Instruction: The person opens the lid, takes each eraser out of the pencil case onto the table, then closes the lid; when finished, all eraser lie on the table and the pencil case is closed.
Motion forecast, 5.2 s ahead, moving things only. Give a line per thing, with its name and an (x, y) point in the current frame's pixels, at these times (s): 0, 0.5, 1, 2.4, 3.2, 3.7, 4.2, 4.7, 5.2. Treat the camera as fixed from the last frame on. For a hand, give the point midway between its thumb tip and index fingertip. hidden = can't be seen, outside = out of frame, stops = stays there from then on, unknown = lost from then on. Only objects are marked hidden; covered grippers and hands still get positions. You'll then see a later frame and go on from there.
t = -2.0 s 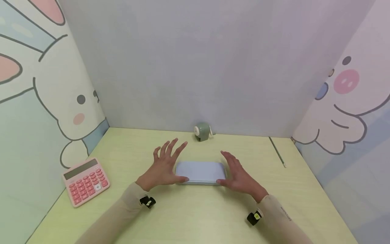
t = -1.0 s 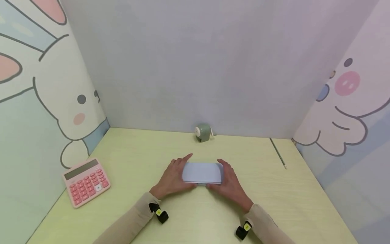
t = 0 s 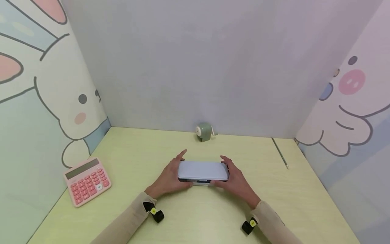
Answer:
light blue pencil case: (203, 172) (204, 171) (203, 167) stops
light blue eraser: hidden hidden (216, 168) (214, 168) (223, 163) (231, 162) (231, 162) hidden hidden
right hand: (216, 170) (220, 160) (221, 150) (217, 171) (226, 165) (235, 165) (235, 165) (227, 158) (211, 167)

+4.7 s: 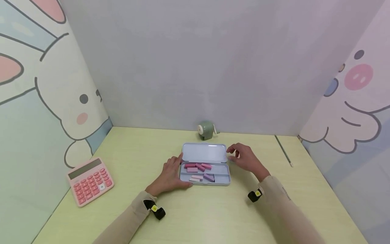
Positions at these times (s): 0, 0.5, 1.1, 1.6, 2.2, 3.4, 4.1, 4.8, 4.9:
bright pink eraser: (207, 166) (207, 166) (206, 166) (208, 165) (214, 164) (241, 160) (247, 162) stops
right hand: (229, 157) (213, 166) (207, 170) (211, 169) (218, 169) (246, 163) (252, 165) stops

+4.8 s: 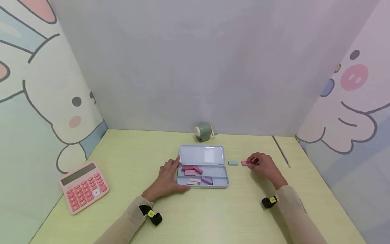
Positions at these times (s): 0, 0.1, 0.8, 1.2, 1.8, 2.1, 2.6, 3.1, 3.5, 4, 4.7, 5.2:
magenta eraser: (198, 170) (198, 170) (198, 170) (198, 170) (197, 169) (198, 169) (200, 163) (206, 159) (213, 163) (219, 163) (232, 166) (234, 169)
right hand: (250, 167) (248, 166) (225, 164) (212, 168) (200, 174) (198, 174) (202, 167) (209, 165) (215, 164) (221, 166) (233, 169) (235, 172)

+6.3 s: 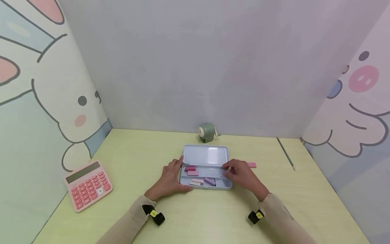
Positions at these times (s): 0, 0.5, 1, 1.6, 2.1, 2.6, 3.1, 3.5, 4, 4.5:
purple eraser: (210, 181) (210, 181) (208, 181) (209, 177) (213, 170) (224, 170) (237, 171) (246, 170) (252, 171) (252, 172)
right hand: (224, 174) (213, 182) (211, 186) (213, 181) (217, 175) (225, 174) (238, 174) (248, 172) (255, 174) (254, 175)

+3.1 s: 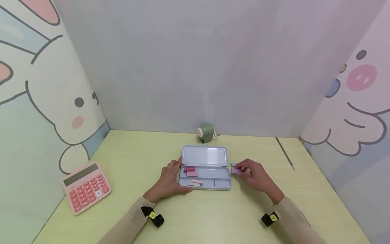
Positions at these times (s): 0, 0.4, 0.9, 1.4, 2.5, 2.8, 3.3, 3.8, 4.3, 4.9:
purple eraser: (236, 171) (245, 170) (251, 171) stops
dark pink eraser: (189, 169) (189, 169) (189, 169) (189, 169) (189, 169) (189, 169) (189, 169) (188, 169) (188, 169) (197, 167)
right hand: (238, 174) (247, 172) (254, 174) (254, 175) (221, 167) (210, 163) (196, 164) (189, 173) (189, 173) (198, 169)

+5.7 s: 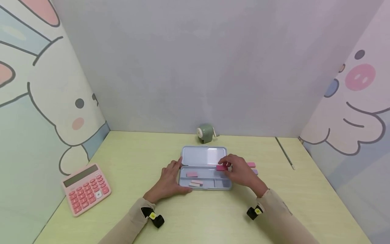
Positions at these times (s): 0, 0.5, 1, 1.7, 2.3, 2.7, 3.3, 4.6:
dark pink eraser: (222, 167) (235, 172) (238, 179) (237, 180) hidden hidden (239, 180) hidden
pale pink eraser: (197, 182) (197, 182) (197, 182) (197, 182) (197, 182) (197, 182) (197, 181) (218, 174)
right hand: (223, 171) (235, 175) (241, 182) (235, 180) (216, 176) (205, 183) (199, 186) (223, 179)

